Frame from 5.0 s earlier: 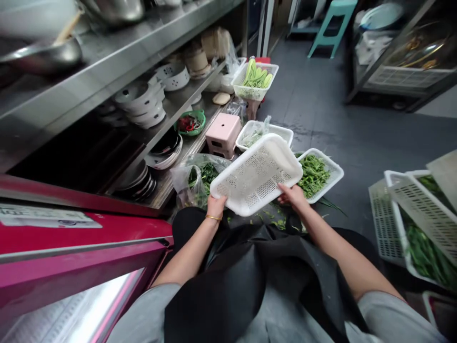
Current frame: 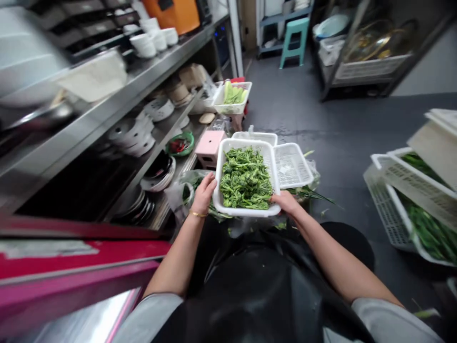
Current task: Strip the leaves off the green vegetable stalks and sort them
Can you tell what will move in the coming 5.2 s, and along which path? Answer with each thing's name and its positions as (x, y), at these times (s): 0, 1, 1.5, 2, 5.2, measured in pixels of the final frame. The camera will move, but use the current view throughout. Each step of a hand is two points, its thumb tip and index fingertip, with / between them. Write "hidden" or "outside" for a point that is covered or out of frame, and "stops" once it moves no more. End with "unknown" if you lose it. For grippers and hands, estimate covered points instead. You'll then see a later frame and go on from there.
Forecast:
white basket of green stalks: (246, 177) (236, 234) (239, 244) (232, 227) (213, 211)
left hand: (214, 179)/(215, 171) (202, 338)/(223, 321) (233, 275)/(238, 270) (211, 259)/(217, 255) (191, 215)/(193, 212)
right hand: (270, 200)/(271, 202) (277, 253)/(286, 237) unknown

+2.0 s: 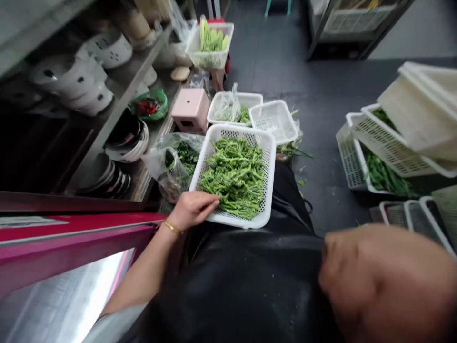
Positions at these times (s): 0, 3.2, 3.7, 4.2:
white basket of green stalks: (234, 176) (209, 169) (190, 173) (205, 126)
left hand: (217, 207)/(221, 204) (186, 174)/(187, 172) (165, 186)/(165, 183) (194, 145)/(192, 144)
right hand: outside (322, 181)/(320, 169) (268, 209)/(264, 209) (246, 182)/(245, 184)

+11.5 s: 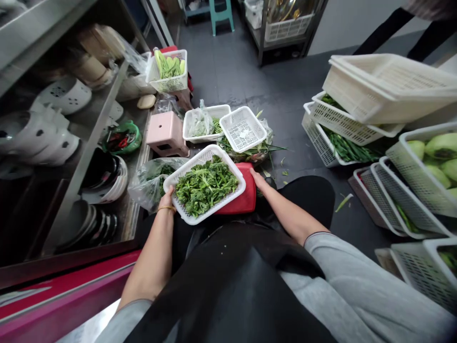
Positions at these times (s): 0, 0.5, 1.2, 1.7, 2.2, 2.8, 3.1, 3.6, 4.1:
handful of green vegetable sprigs: hidden hidden hidden hidden hidden (194, 185) (214, 182) (216, 181) (227, 189)

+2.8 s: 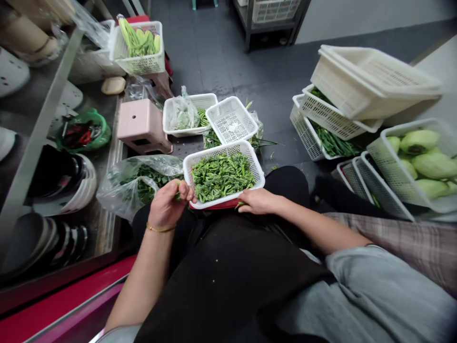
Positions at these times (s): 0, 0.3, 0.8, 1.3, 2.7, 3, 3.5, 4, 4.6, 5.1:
handful of green vegetable sprigs: (179, 195) (203, 189) (205, 185) (219, 194) (203, 196) (214, 184) (215, 208) (197, 200) (208, 190) (213, 187)
left hand: (182, 183)/(185, 193) (210, 178)/(209, 177) (211, 175)/(210, 178) (234, 192)/(232, 192) (210, 191)/(207, 187) (219, 191)/(218, 181) (228, 199)/(223, 204) (190, 183)/(191, 192) (213, 177)/(209, 177) (221, 182)/(221, 179)
right hand: (234, 207)/(238, 202) (240, 174)/(242, 174) (237, 180)/(241, 179) (226, 188)/(229, 192) unknown

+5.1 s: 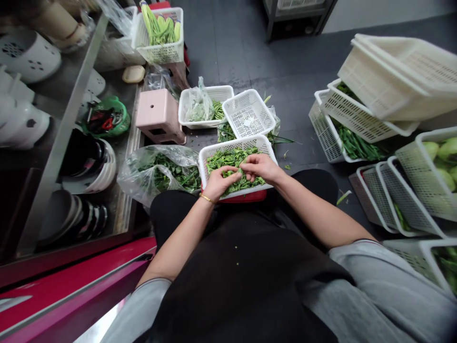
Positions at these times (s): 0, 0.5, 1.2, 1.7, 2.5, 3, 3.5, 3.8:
handful of green vegetable sprigs: (229, 181) (237, 197) (225, 183) (215, 191) (234, 191) (237, 184) (260, 107) (260, 107)
left hand: (239, 177)/(238, 174) (239, 194)/(237, 195) (237, 178)/(234, 176) (223, 179)/(223, 173) (243, 196)/(237, 197) (242, 172)/(238, 173) (247, 86)/(238, 90) (237, 153)/(238, 155)
right hand: (240, 167)/(244, 170) (247, 189)/(251, 200) (250, 166)/(255, 170) (248, 175)/(245, 171) (238, 192)/(247, 198) (266, 183)/(261, 194) (259, 201)/(258, 200) (255, 169)/(257, 170)

